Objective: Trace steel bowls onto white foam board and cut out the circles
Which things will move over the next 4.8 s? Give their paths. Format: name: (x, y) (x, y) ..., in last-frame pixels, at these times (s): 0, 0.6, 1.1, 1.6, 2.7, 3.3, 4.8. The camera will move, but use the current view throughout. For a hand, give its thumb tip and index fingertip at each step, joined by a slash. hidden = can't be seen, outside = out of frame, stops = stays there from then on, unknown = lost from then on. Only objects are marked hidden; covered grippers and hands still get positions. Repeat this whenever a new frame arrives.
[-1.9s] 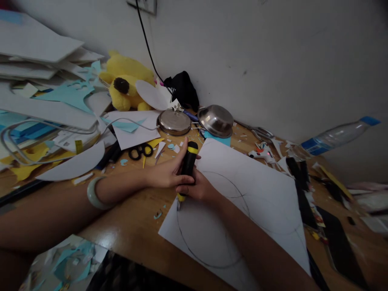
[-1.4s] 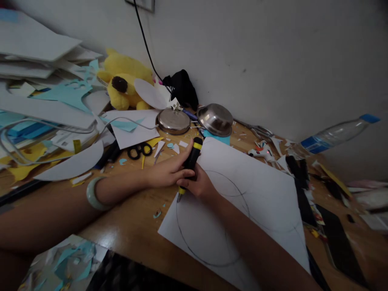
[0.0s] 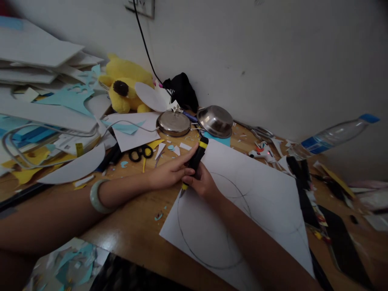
black and yellow utility knife: (195, 162) (198, 158) (201, 154) (200, 155) (208, 152) (212, 152) (272, 181)
white foam board with traced circles: (242, 214) (242, 214) (242, 214) (242, 214) (242, 214) (242, 214) (228, 202)
left hand: (193, 171)/(202, 143) (195, 167)/(205, 142) (196, 164)/(205, 139) (188, 175)/(200, 143) (192, 173)/(207, 149) (195, 171)/(211, 153) (193, 163)/(192, 166)
right hand: (182, 177)/(185, 155) (186, 170)/(190, 153) (187, 168)/(192, 151) (186, 169)/(191, 151) (193, 162)/(199, 155) (198, 159)/(204, 153) (265, 177)/(262, 176)

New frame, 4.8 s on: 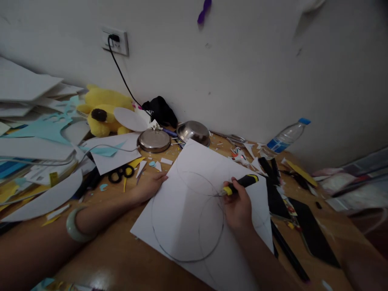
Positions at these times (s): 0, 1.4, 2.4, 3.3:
white foam board with traced circles: (209, 210) (208, 210) (215, 205) (216, 205)
left hand: (172, 178)/(172, 181) (162, 186)/(171, 190) (167, 198)/(177, 187) (163, 210)/(180, 190)

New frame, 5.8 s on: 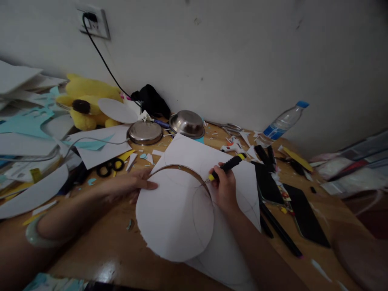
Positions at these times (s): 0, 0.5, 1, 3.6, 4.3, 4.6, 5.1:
black and yellow utility knife: (227, 167) (223, 167) (225, 166) (220, 192) (214, 195) (212, 199) (214, 203)
white foam board with traced circles: (223, 209) (223, 209) (223, 209) (188, 200) (185, 203) stops
large white foam circle: (175, 214) (117, 171) hidden (105, 193) stops
left hand: (161, 186)/(165, 176) (118, 155)/(120, 141) unknown
right hand: (215, 165)/(219, 165) (213, 165)/(216, 165) (216, 164)/(219, 165) (193, 193)/(200, 190) (189, 196)/(197, 192) (188, 204)/(189, 195) (187, 203)/(186, 203)

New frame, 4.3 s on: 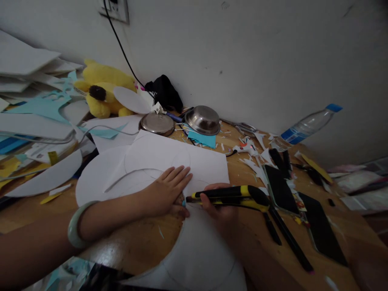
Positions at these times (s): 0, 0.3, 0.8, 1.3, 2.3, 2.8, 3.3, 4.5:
black and yellow utility knife: (228, 196) (226, 199) (227, 204) (230, 208) (262, 223) (285, 234) (237, 224) (239, 237)
white foam board with traced circles: (195, 199) (195, 199) (195, 199) (195, 199) (195, 199) (212, 187) hidden (199, 200)
right hand: (201, 194)/(209, 191) (199, 201)/(201, 193) (197, 200)/(198, 200) (200, 200)/(198, 202) unknown

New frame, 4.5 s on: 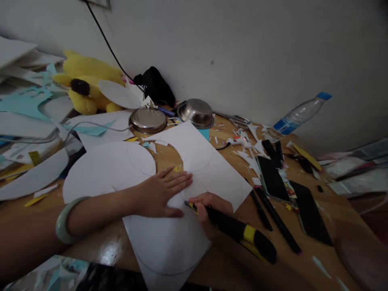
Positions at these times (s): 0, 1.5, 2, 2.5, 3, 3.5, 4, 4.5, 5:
black and yellow utility knife: (229, 226) (241, 236) (246, 242) (254, 241) (268, 243) (229, 219) (227, 237) (227, 253) (231, 259)
white foam board with traced circles: (188, 194) (188, 194) (188, 194) (192, 194) (179, 196) (183, 198) (186, 201) stops
left hand: (181, 216)/(192, 182) (188, 216)/(193, 183) (189, 220)/(194, 185) (189, 217)/(190, 185) (171, 192)/(174, 173) (176, 186)/(180, 177) (181, 195)/(172, 186) (183, 188)/(177, 183) (186, 189)/(178, 184)
right hand: (198, 205)/(195, 210) (207, 211)/(204, 218) (212, 218)/(210, 226) (216, 218)/(209, 221) (220, 210)/(215, 215) (203, 201)/(194, 206) (189, 218)/(187, 224) (185, 226)/(186, 233) unknown

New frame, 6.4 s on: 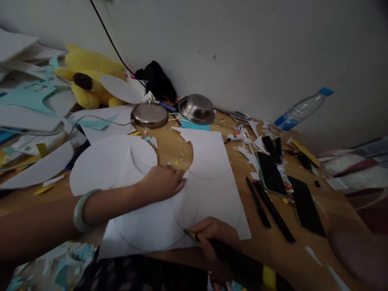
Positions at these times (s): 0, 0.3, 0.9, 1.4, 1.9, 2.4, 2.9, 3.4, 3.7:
black and yellow utility knife: (240, 262) (202, 230) (205, 243) (213, 247) (220, 255) (223, 252) (243, 241) (230, 193) (232, 199)
white foam board with traced circles: (188, 194) (174, 181) (177, 187) (177, 187) (177, 187) (177, 187) (177, 187) (176, 184) (176, 181)
left hand: (184, 179)/(177, 177) (183, 169)/(178, 163) (187, 183)/(184, 171) (186, 183)/(184, 172) (186, 184)/(185, 172) (186, 184)/(184, 173) (186, 184)/(184, 173) (177, 168)/(181, 164) (175, 166)/(181, 157)
right hand: (200, 235)/(200, 245) (171, 221)/(169, 221) (172, 228)/(168, 230) (175, 231)/(175, 236) (181, 236)/(180, 242) (186, 236)/(181, 243) (203, 228)/(204, 240) (214, 186)/(213, 195) (212, 193)/(211, 202)

